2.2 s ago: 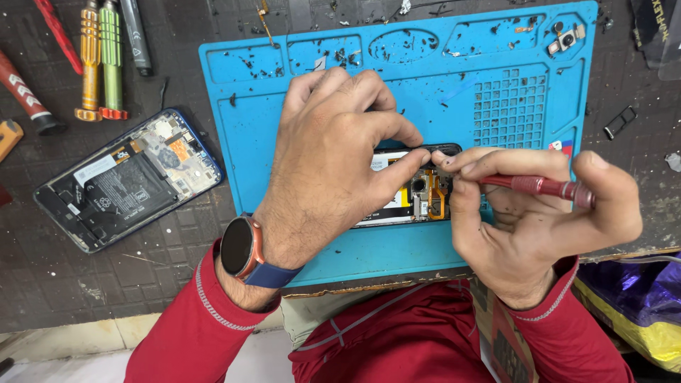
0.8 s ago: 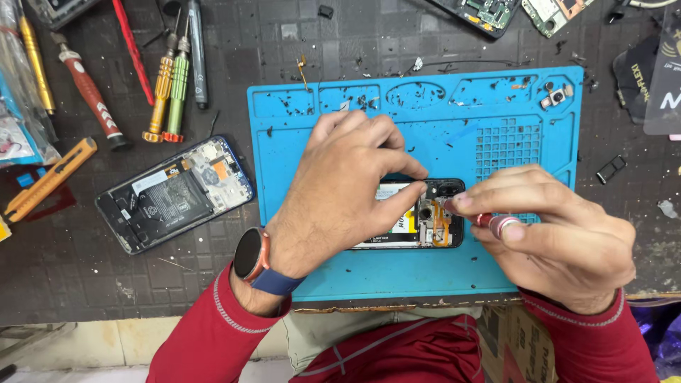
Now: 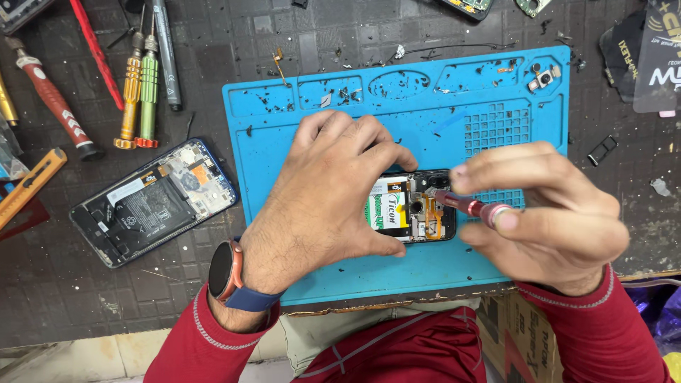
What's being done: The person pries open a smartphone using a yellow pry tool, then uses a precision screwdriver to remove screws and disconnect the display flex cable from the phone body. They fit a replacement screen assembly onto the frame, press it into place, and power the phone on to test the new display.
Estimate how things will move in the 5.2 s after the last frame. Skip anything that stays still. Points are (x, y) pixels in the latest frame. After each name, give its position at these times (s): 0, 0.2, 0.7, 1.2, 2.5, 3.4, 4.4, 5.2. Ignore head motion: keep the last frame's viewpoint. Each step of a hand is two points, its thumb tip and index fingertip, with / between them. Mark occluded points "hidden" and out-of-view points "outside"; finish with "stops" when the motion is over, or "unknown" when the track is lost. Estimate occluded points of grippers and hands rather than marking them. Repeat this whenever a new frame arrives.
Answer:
black smartphone with green and white battery: (385, 207) (385, 208) (387, 207) (388, 208) (390, 211) (436, 194) (426, 219) (420, 222)
dark red metal precision screwdriver: (471, 207) (472, 212) (474, 211) (468, 214) (591, 169) (489, 199) (526, 173) (515, 179)
left hand: (396, 255)/(406, 169) (393, 257)/(406, 169) (395, 254)/(405, 170) (397, 251)/(405, 171) (402, 237)/(403, 167) (400, 157)/(418, 176) (430, 189)/(423, 192) (431, 193)/(430, 191)
right hand: (458, 215)/(502, 211) (449, 232)/(497, 222) (452, 213)/(499, 221) (458, 221)/(498, 225) (566, 185)/(605, 143) (466, 209)/(453, 153) (477, 152)/(490, 147) (471, 158)/(482, 150)

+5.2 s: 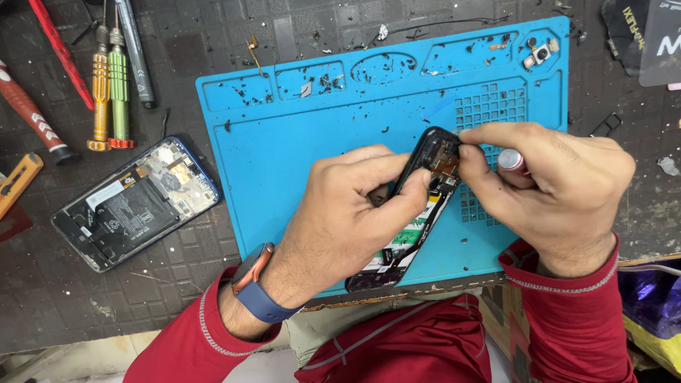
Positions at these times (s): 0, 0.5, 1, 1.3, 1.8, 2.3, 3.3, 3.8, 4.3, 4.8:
black smartphone with green and white battery: (413, 213) (416, 218) (424, 214) (420, 199) (395, 176) (347, 154) (398, 200) (394, 199) (392, 192) (392, 191)
dark red metal precision screwdriver: (512, 164) (507, 157) (632, 110) (631, 135) (679, 100) outside (441, 114) (434, 120) stops
left hand: (423, 183)/(423, 181) (425, 189)/(418, 191) (421, 181)/(413, 195) (403, 159)/(414, 176) (349, 112)/(396, 126) (276, 111)/(373, 69) (359, 159)/(417, 136) (363, 158)/(425, 134) (354, 146)/(422, 127) (353, 144)/(421, 123)
right hand: (466, 143)/(477, 135) (480, 149)/(493, 145) (594, 126)/(584, 133) (616, 151)/(593, 167) (663, 64)/(617, 114) outside/(673, 82) (396, 162)/(406, 101) (388, 165)/(401, 120) (384, 157)/(388, 113) (390, 151)/(388, 106)

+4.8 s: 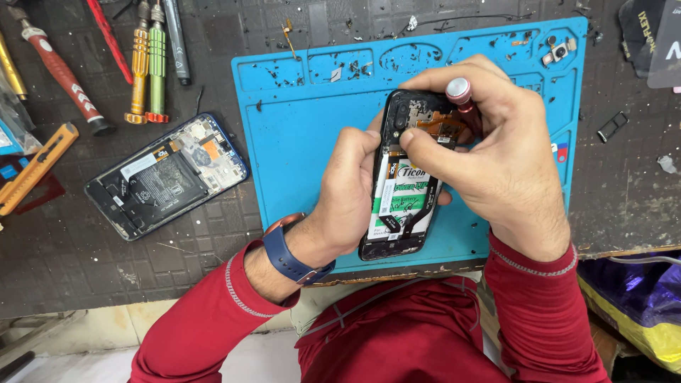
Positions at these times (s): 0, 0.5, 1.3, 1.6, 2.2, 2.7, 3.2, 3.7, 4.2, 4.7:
black smartphone with green and white battery: (409, 177) (407, 172) (402, 158) (394, 162) (407, 159) (419, 173) (422, 166) stops
dark red metal precision screwdriver: (466, 105) (457, 99) (680, 116) (671, 141) (678, 120) stops
black SIM tray: (612, 127) (612, 127) (612, 127) (612, 127) (610, 145) (504, 169) (477, 149) (451, 138) (457, 147) (457, 152)
left hand: (372, 130)/(438, 113) (383, 139)/(424, 115) (382, 116)/(417, 84) (389, 136)/(415, 90) (423, 146)/(438, 112) (416, 166)/(449, 128) (451, 170)/(454, 154) (428, 148)/(430, 140) (428, 157)/(442, 138) (427, 161)/(438, 145)
right hand: (409, 138)/(411, 95) (407, 135)/(413, 74) (666, 149)/(677, 117) (623, 147)/(647, 122) (602, 138)/(630, 136) (506, 172)/(503, 161) (468, 154)/(479, 158) (580, 149)/(590, 135) (556, 163)/(573, 145) (548, 165)/(563, 156)

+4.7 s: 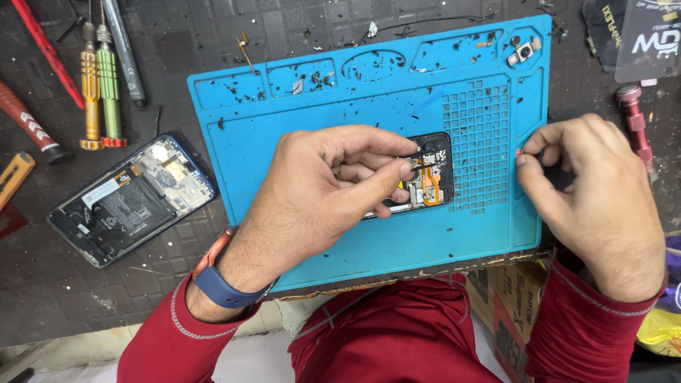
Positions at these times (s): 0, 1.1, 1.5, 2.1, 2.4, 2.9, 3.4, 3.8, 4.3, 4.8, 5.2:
black SIM tray: (425, 162) (416, 157) (421, 161) (418, 152) (417, 153) (423, 157) (432, 159) (434, 160) (430, 163) (496, 168) (521, 157)
white and red SIM card: (519, 154) (534, 148) (541, 146) (508, 152) (491, 155) (464, 159) (440, 154) (440, 157) hidden hidden hidden
left hand: (399, 168)/(411, 150) (396, 164)/(406, 143) (400, 170)/(408, 150) (401, 161)/(405, 143) (399, 161)/(401, 144) (404, 162)/(403, 149) (411, 171)/(416, 149) (414, 174)/(423, 148) (422, 174)/(414, 129) (370, 238)/(392, 149) (366, 220)/(407, 155)
right hand: (525, 161)/(538, 152) (671, 170)/(645, 153) (564, 138)/(562, 132) (611, 120)/(615, 107) (591, 131)/(593, 118) (472, 162)/(486, 158) (448, 153)/(456, 155) (445, 155)/(462, 151) (438, 169)/(450, 156) (499, 174)/(513, 155) (515, 165)/(543, 149)

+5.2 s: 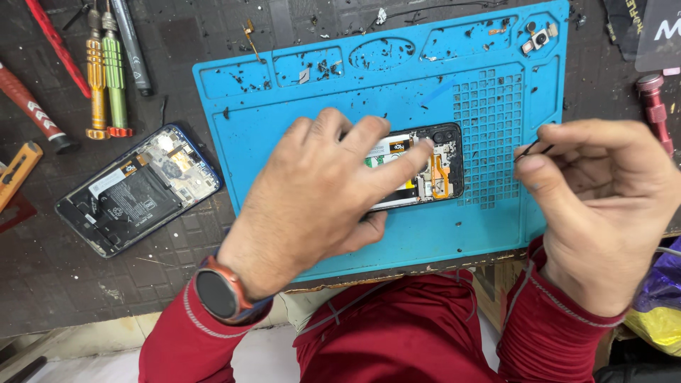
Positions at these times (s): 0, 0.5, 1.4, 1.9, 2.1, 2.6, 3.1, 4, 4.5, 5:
black smartphone with green and white battery: (392, 170) (419, 151) (403, 139) (403, 138) (404, 137) (401, 137) (405, 142) (413, 165) (413, 167) (414, 172)
black SIM tray: (533, 150) (496, 172) (478, 124) (500, 112) (489, 107) (484, 105) (477, 123) hidden hidden hidden
white and red SIM card: hidden hidden hidden (490, 123) (478, 120) (476, 120) hidden hidden hidden hidden
left hand: (372, 213)/(416, 147) (394, 188)/(419, 129) (397, 161)/(421, 126) (395, 160)/(423, 121) (395, 159)/(425, 122) (394, 157)/(423, 121) (398, 168)/(421, 138) (404, 186)/(414, 162) (402, 188)/(407, 167) (405, 198)/(409, 172)
right hand: (527, 158)/(557, 141) (491, 165)/(520, 169) (485, 123)/(503, 125) (494, 114)/(529, 99) (484, 115)/(519, 93) (483, 109)/(512, 81) (484, 114)/(511, 109) (469, 149)/(482, 155) (464, 145)/(486, 145) (474, 149)/(474, 156)

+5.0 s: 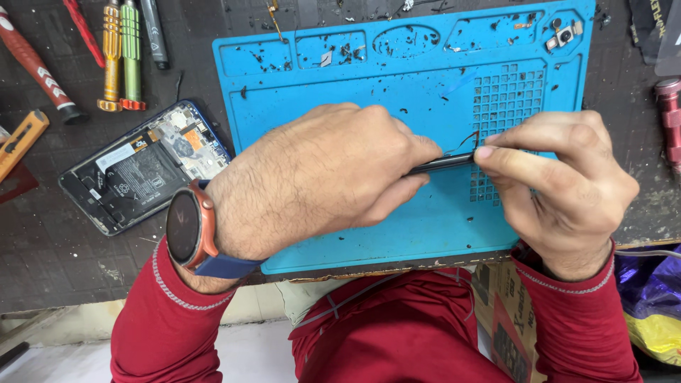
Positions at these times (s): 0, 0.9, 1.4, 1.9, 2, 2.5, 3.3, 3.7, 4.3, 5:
black smartphone with green and white battery: (428, 165) (442, 173) (446, 174) (442, 165) (443, 164) (462, 157) (410, 105) (415, 105) (421, 107) (415, 107)
left hand: (419, 190)/(423, 164) (415, 197)/(413, 178) (401, 190)/(401, 178) (395, 190)/(423, 148) (401, 188)/(427, 148) (439, 144)/(461, 75) (400, 96)/(394, 69) (408, 102)/(397, 72) (414, 100)/(405, 67) (412, 98)/(400, 63)
right hand: (489, 145)/(490, 151) (483, 160)/(493, 174) (483, 180)/(549, 173) (478, 177)/(533, 174) (477, 170)/(507, 167) (508, 174)/(532, 165) (452, 178)/(442, 173) (444, 183)/(441, 179) (449, 183)/(446, 189) (446, 182)/(441, 178)

